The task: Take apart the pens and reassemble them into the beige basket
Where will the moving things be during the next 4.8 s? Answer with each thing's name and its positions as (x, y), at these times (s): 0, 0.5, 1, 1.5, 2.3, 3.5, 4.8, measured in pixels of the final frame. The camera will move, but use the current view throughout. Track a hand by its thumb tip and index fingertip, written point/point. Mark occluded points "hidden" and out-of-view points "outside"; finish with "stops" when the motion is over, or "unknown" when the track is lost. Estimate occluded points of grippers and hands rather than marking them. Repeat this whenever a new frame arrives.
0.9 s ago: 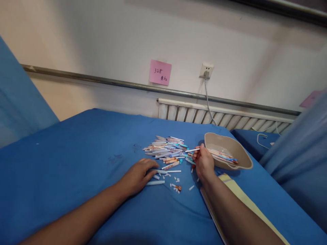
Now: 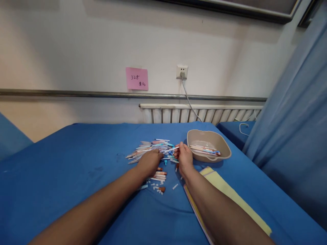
white ink refill: (172, 149) (174, 148) (164, 156) (159, 161) (156, 164) (153, 166) (156, 164)
left hand: (160, 163)/(162, 161) (162, 162)/(162, 163) (143, 171)/(141, 172) (144, 172)/(143, 172) (144, 173)/(143, 173) (144, 175)/(144, 167) (131, 190)/(131, 198)
right hand: (181, 142)/(177, 147) (183, 142)/(178, 146) (167, 150)/(167, 155) (163, 155)/(163, 159) (160, 158)/(160, 162) (154, 162)/(153, 165) (156, 161)/(155, 165)

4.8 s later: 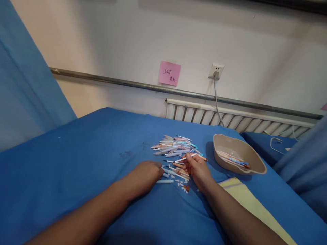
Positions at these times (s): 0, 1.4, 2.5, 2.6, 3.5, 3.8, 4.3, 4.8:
white ink refill: (186, 158) (187, 157) (184, 161) (184, 162) (184, 165) (186, 162) (196, 153) (195, 153)
left hand: (160, 176)/(159, 183) (173, 166)/(168, 165) (173, 167)/(169, 165) (173, 166)/(169, 165) (173, 165)/(169, 167) (172, 169)/(169, 169) (165, 186)/(168, 184) (169, 179)/(169, 179)
right hand: (187, 154)/(184, 158) (189, 153)/(184, 157) (180, 160)/(176, 164) (179, 162)/(174, 166) (177, 166)/(171, 168) (180, 161)/(175, 165) (192, 151)/(188, 152) (192, 152)/(187, 153)

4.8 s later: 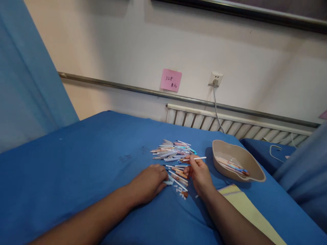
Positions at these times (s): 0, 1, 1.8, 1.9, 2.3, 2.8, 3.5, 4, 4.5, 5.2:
white ink refill: (195, 159) (187, 163) (179, 166) (179, 165) hidden hidden hidden hidden hidden hidden
light blue pen barrel: (168, 183) (167, 171) (170, 175) (169, 176) (169, 178) (166, 164) (165, 165) (166, 165) (169, 167) (170, 171)
orange pen grip section: hidden hidden hidden hidden hidden (180, 172) (180, 170) (182, 166) (190, 160) (183, 168)
left hand: (168, 184)/(167, 184) (171, 172)/(170, 174) (175, 173)/(173, 174) (175, 173)/(173, 174) (176, 174)/(174, 176) (169, 163)/(169, 163) (167, 162)/(167, 162) (169, 164)/(169, 166) (172, 167)/(170, 169) (174, 172)/(172, 171)
right hand: (191, 157)/(187, 158) (183, 162)/(176, 165) (184, 163)/(179, 158) (187, 161)/(182, 158) (183, 163)/(180, 166) (187, 161)/(187, 165) (186, 176)/(184, 174) (187, 174)/(185, 170) (195, 155)/(193, 161) (182, 169)/(180, 170)

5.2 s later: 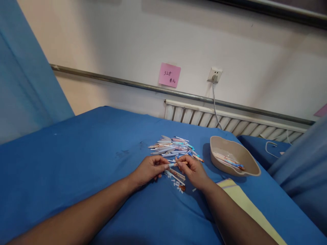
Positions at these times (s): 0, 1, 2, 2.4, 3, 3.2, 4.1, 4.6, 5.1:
light blue pen barrel: (168, 165) (167, 163) (169, 170) (160, 170) (164, 164) (164, 163) (165, 165) (166, 167) (168, 169)
orange pen grip section: (180, 163) (182, 162) (180, 164) (172, 156) (175, 158) (175, 158) (176, 161) (176, 164) (178, 165)
small amber pen tip: (183, 189) (183, 189) (183, 189) (183, 189) (183, 172) (183, 166) (184, 157) (185, 159) (187, 161)
left hand: (172, 167)/(170, 167) (168, 159)/(166, 161) (173, 171)/(171, 171) (169, 161)/(168, 167) (169, 163)/(167, 164) (170, 163)/(167, 164) (171, 165)/(168, 166) (173, 168)/(169, 168) (174, 169)/(172, 172)
right hand: (179, 164)/(178, 166) (178, 164)/(176, 163) (174, 169)/(177, 165) (180, 179)/(184, 179) (185, 185)/(183, 184) (183, 170)/(184, 170) (186, 158)/(183, 159) (183, 160)/(178, 161) (200, 148)/(182, 147)

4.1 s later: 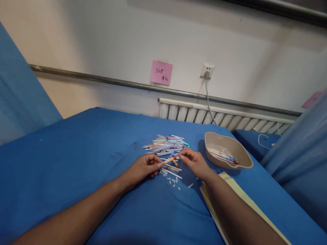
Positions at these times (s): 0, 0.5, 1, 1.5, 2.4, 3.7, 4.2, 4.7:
light blue pen barrel: (159, 165) (160, 167) (162, 169) (160, 169) (161, 175) hidden hidden hidden
left hand: (165, 165)/(162, 166) (167, 167)/(163, 168) (167, 169)/(167, 172) (166, 164)/(166, 169) (172, 170)/(171, 168) (220, 150)/(220, 149) (221, 150)/(221, 150) (178, 148)/(177, 148)
right hand: (180, 156)/(178, 158) (177, 159)/(172, 160) (192, 145)/(175, 145) (183, 150)/(178, 149) (185, 148)/(177, 152) unknown

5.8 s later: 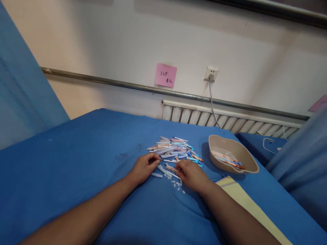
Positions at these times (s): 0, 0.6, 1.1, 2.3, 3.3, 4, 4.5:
pale pink patterned pen: (173, 169) (180, 163) (186, 161) (176, 163) (176, 166) (172, 165) (172, 166)
left hand: (161, 161)/(161, 162) (162, 162)/(161, 164) (161, 162)/(161, 163) (162, 165)/(165, 165) (171, 171)/(170, 168) (162, 158)/(159, 158) (163, 159)/(160, 160)
right hand: (177, 172)/(176, 171) (181, 165)/(179, 163) (186, 163)/(185, 159) (177, 167)/(176, 165) (170, 170)/(172, 172) (175, 164)/(175, 171) (175, 165)/(175, 170)

